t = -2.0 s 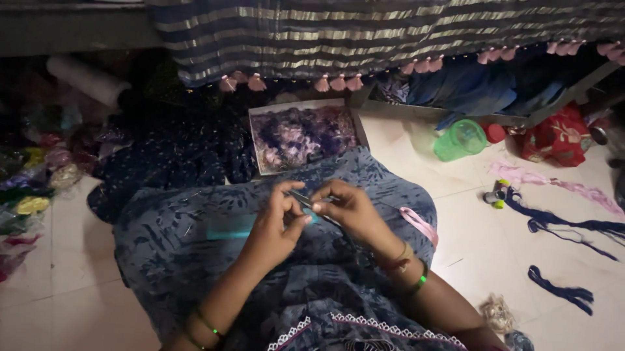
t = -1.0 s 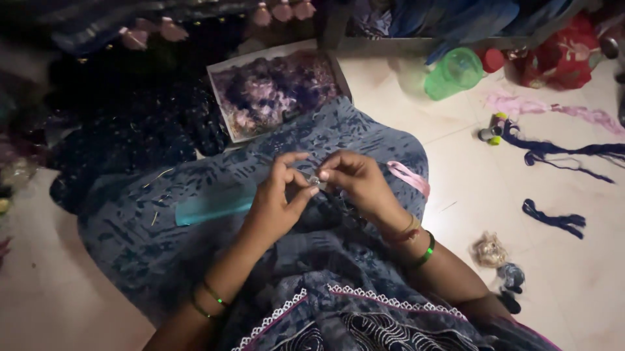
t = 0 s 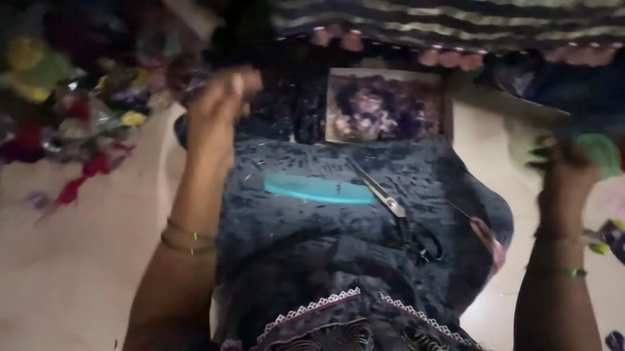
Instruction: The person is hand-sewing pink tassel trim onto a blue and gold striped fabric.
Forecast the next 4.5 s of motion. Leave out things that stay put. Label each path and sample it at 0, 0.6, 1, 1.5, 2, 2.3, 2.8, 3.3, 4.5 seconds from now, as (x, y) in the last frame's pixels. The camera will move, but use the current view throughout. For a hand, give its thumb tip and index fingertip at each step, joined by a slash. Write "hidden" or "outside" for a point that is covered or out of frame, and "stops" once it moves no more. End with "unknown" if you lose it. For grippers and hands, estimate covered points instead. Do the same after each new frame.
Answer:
black-handled metal scissors: (395, 207) (362, 227) (384, 214) (312, 140) (309, 107) (303, 109) (452, 173) (411, 249) (411, 243)
blue and gold striped fabric with tassels: (449, 21) (454, 15) (440, 8) outside outside outside outside (427, 3) (399, 23)
left hand: (242, 84)/(251, 77) (320, 30)/(314, 38) (312, 34)/(309, 48) (296, 63)/(306, 66) (297, 69)/(308, 73) (298, 68)/(310, 68) (332, 99)/(339, 85) (292, 21)/(282, 26) (274, 5)/(274, 3)
right hand: (548, 144)/(543, 146) (405, 250)/(413, 229) (440, 243)/(432, 228) (417, 179)/(427, 132) (394, 159)/(435, 129) (390, 158)/(413, 116) (464, 194)/(495, 193) (453, 269)/(437, 244) (424, 255)/(423, 241)

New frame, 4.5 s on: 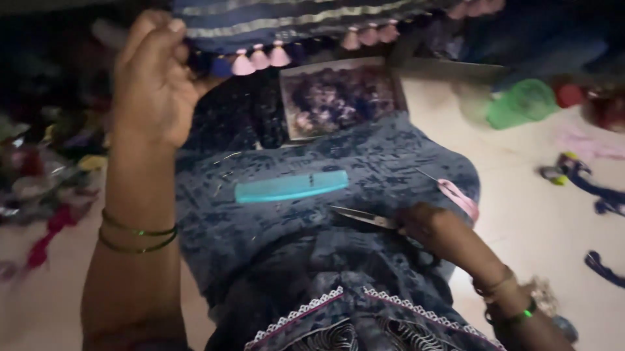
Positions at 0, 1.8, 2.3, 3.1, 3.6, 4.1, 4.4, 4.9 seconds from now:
glue tube with lime-green cap: (564, 169) (564, 169) (564, 169) (590, 209) (342, 206) (332, 210) (325, 213) (325, 213)
short folded pink thread bundle: (459, 198) (459, 198) (459, 198) (459, 198) (459, 198) (420, 198) (394, 198) (415, 195)
blue and gold striped fabric with tassels: (303, 20) hidden outside stops
right hand: (406, 232)/(403, 219) outside (605, 159)/(612, 166) (584, 201)/(609, 218) (387, 183)/(398, 166) (421, 177)/(425, 167) (458, 173)/(461, 175) (463, 172)/(464, 172)

